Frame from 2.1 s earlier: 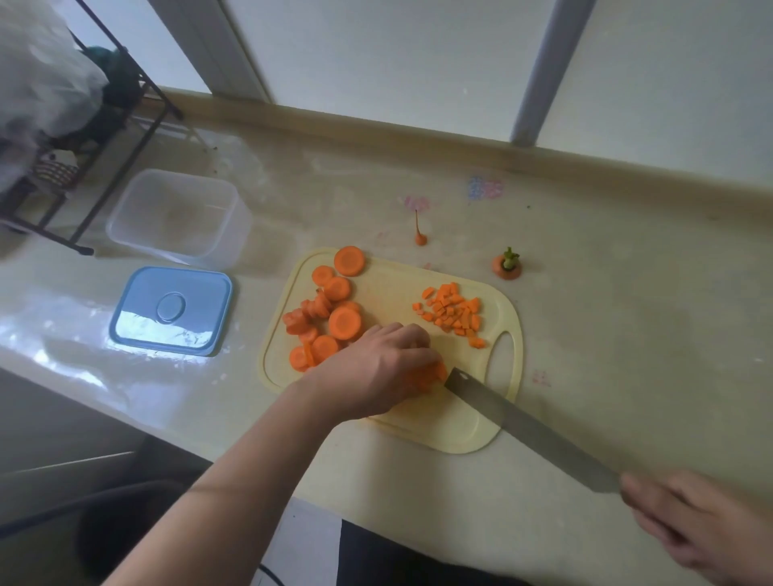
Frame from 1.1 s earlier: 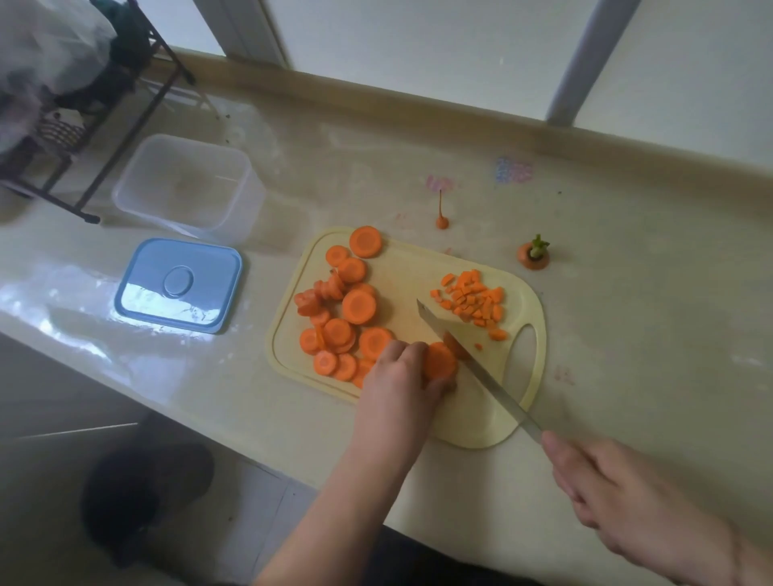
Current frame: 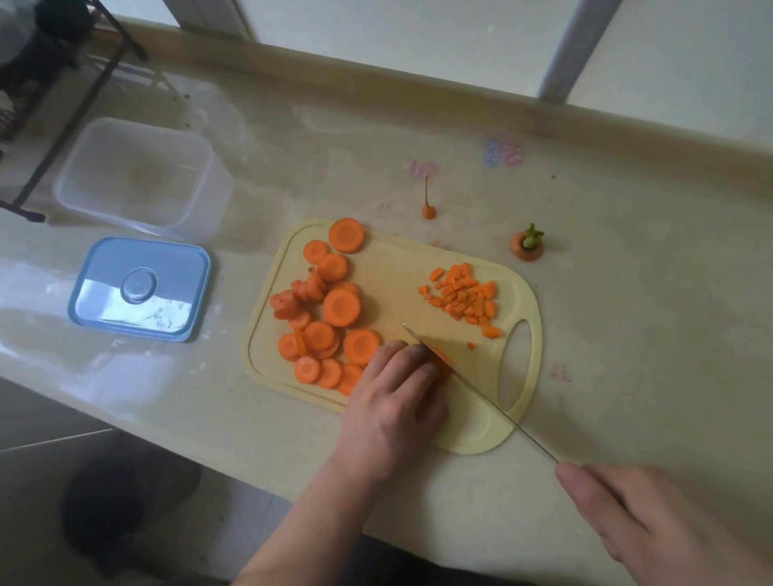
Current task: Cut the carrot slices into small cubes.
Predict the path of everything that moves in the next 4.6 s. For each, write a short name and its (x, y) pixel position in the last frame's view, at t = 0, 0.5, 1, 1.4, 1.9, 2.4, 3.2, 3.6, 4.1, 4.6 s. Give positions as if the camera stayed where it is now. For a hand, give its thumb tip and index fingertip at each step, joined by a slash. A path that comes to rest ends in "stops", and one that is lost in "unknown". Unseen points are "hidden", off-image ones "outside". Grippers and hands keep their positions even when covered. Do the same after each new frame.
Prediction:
steel cleaver with brown handle: (495, 407) (478, 371) (484, 408) (474, 389) (471, 411) (478, 413) (477, 417) (492, 442) (495, 325) (505, 370)
left hand: (433, 374)/(435, 363) (429, 376)/(428, 370) (432, 377)/(433, 369) (433, 378)/(429, 374) (427, 378)/(427, 376) (418, 384)/(414, 385) (402, 382)/(411, 382) (338, 394)/(335, 362) (341, 387)/(348, 361) (439, 330)/(407, 336)
right hand: (564, 458)/(602, 496) (536, 432)/(582, 470) (550, 478)/(585, 505) (530, 451)/(575, 493) (528, 474)/(567, 536) (541, 494)/(582, 536) (537, 495)/(576, 542) (549, 475)/(621, 530) (543, 339)/(600, 388) (617, 444)/(617, 408)

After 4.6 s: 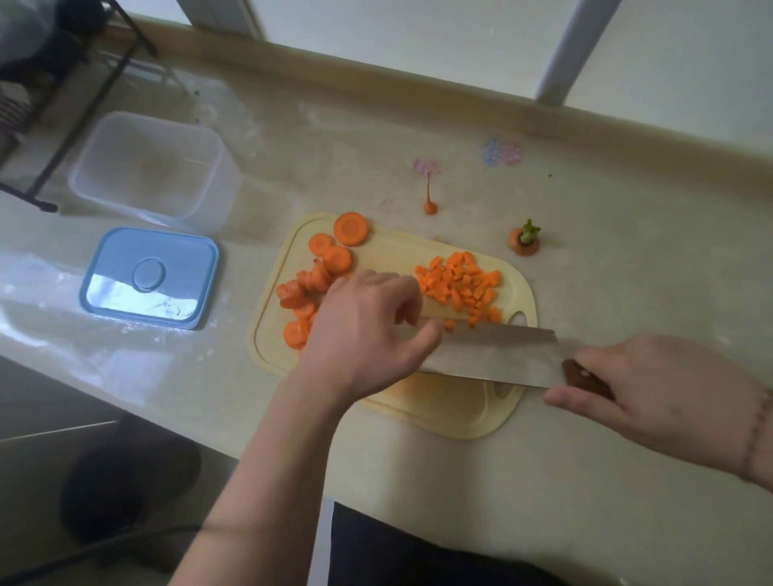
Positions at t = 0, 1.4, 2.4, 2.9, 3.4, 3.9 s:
steel cleaver with brown handle: (501, 355) (513, 375) (475, 396) (481, 407) stops
stack of carrot slices: hidden (369, 303) (428, 369) (423, 359) stops
left hand: (439, 318)/(409, 323) (384, 307)/(379, 275) (432, 381)/(434, 368) (429, 379)/(433, 369) (425, 379)/(426, 368) (430, 376)/(435, 367)
right hand: (603, 419)/(606, 392) (575, 438)/(613, 454) (538, 472)/(562, 491) (529, 454)/(563, 500) (541, 455)/(582, 498) (542, 452)/(565, 489)

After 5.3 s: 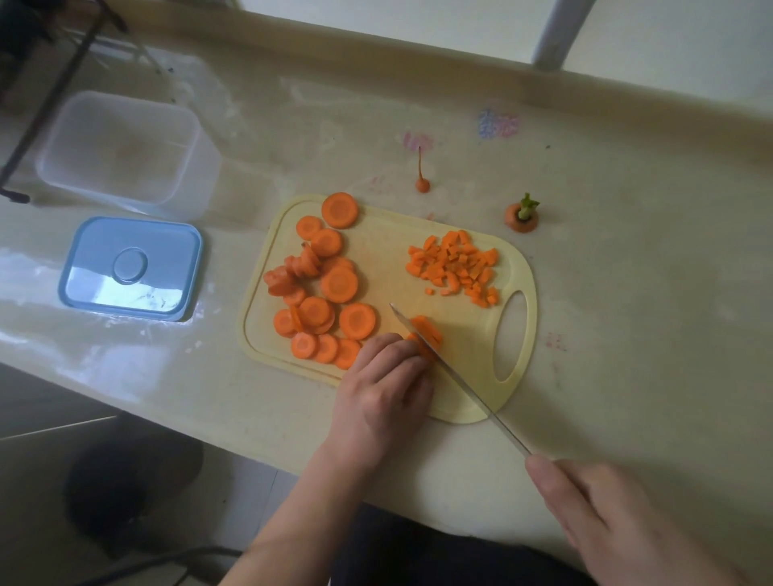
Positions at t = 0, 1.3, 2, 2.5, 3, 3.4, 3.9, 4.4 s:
steel cleaver with brown handle: (473, 396) (479, 415) (481, 442) (480, 450) (509, 455) (549, 401) (591, 378) (601, 367)
stack of carrot slices: (423, 335) (433, 356) (429, 379) (427, 377) (428, 344) (428, 344) (435, 345) (452, 345)
left hand: (418, 356)/(420, 358) (328, 374)/(336, 365) (439, 386)/(455, 354) (436, 396)/(459, 325) (412, 302)/(434, 282) (404, 301)/(413, 281) (419, 320)/(435, 323) (469, 338)/(466, 326)
right hand: (547, 474)/(569, 494) (559, 507)/(587, 499) (545, 497)/(592, 501) (546, 505)/(600, 515) (586, 549)/(577, 493) (623, 484)/(661, 502) (664, 469)/(663, 488) (681, 464)/(657, 476)

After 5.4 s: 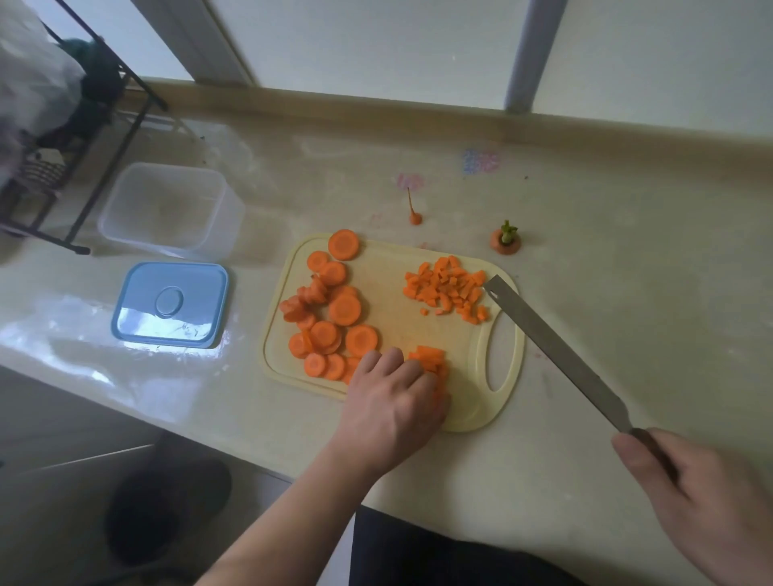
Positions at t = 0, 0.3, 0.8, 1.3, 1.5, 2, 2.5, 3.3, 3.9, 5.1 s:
steel cleaver with brown handle: (572, 365) (568, 365) (570, 372) (491, 393) (475, 375) (473, 382) (462, 380) (446, 366) (453, 388) (456, 392)
left hand: (439, 382)/(417, 392) (431, 402)/(424, 397) (414, 353)/(425, 334) (428, 373)/(425, 350) (444, 370)/(426, 347) (440, 374)/(429, 353) (436, 370)/(435, 356) (432, 372)/(429, 361) (427, 374)/(426, 367) (418, 379)/(415, 375)
right hand: (628, 442)/(649, 476) (624, 442)/(644, 478) (626, 449)/(643, 483) (539, 453)/(580, 485) (520, 420)/(575, 471) (529, 440)/(574, 470) (512, 419)/(548, 456) (493, 414)/(539, 465) (492, 434)/(546, 495) (516, 452)/(556, 490)

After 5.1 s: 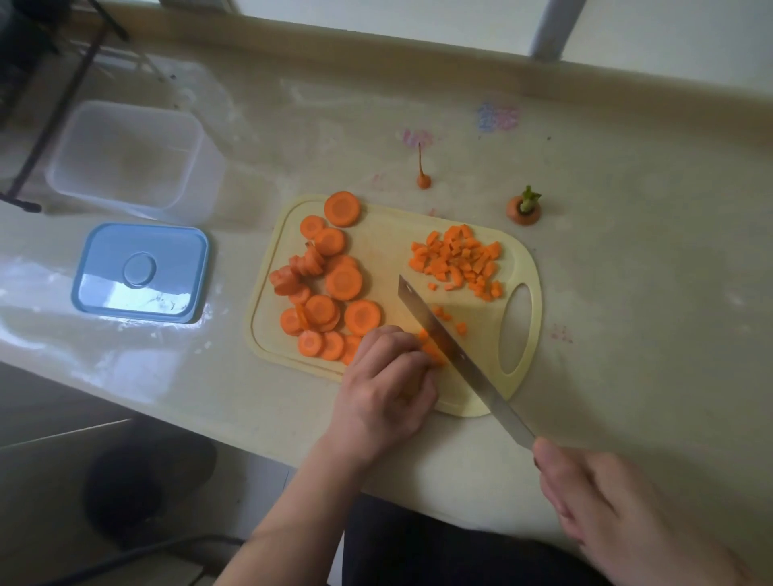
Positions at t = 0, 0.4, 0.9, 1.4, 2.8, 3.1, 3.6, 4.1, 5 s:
steel cleaver with brown handle: (477, 378) (473, 402) (471, 378) (477, 378) (498, 322) (478, 347) (488, 309) (505, 327) (503, 338)
left hand: (426, 360)/(423, 356) (426, 361)/(424, 355) (428, 363)/(421, 356) (433, 362)/(422, 339) (382, 321)/(381, 310) (337, 320)/(347, 302) (324, 299)/(340, 281) (465, 300)/(420, 305) (373, 328)/(373, 294)
right hand: (563, 455)/(583, 484) (432, 396)/(452, 434) (550, 458)/(573, 494) (553, 455)/(578, 488) (555, 341)/(604, 401) (542, 362)/(594, 422) (561, 332)/(603, 378) (545, 355)/(600, 364) (559, 396)/(603, 444)

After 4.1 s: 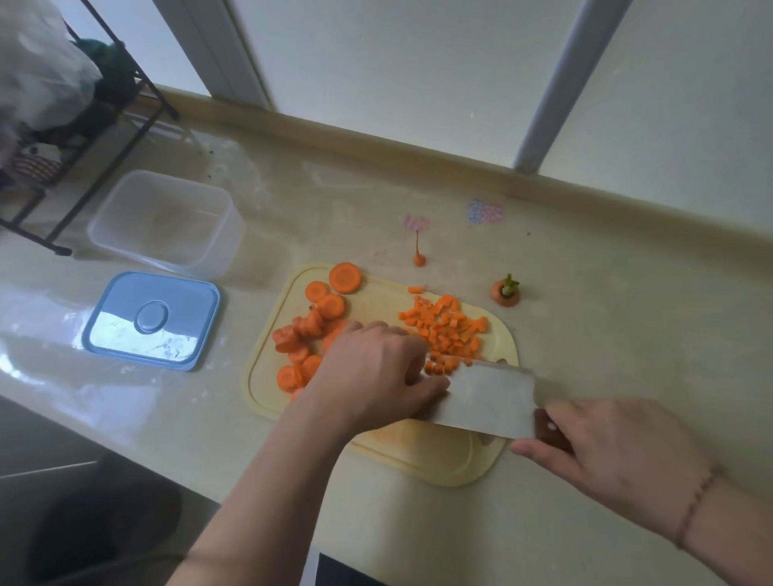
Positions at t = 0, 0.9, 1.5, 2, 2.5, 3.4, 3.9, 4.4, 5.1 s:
steel cleaver with brown handle: (483, 401) (479, 412) (463, 411) (456, 438) (437, 420) (449, 459) (437, 450) (417, 426) (433, 460)
stack of carrot slices: (355, 379) (358, 381) (400, 416) (415, 405) (415, 403) (404, 394) (405, 398) stops
left hand: (448, 373)/(408, 374) (363, 391)/(365, 359) (404, 424)/(396, 415) (417, 420)/(416, 410) (413, 421)/(418, 410) (402, 422)/(405, 418) (401, 422)/(403, 423) (395, 426)/(399, 425) (397, 428)/(399, 427)
right hand: (516, 432)/(568, 444) (525, 474)/(569, 524) (512, 447)/(540, 506) (504, 507)/(546, 541) (478, 482)/(527, 527) (508, 520)/(537, 571) (491, 516)/(531, 565) (463, 491)/(505, 543) (486, 535)/(528, 573)

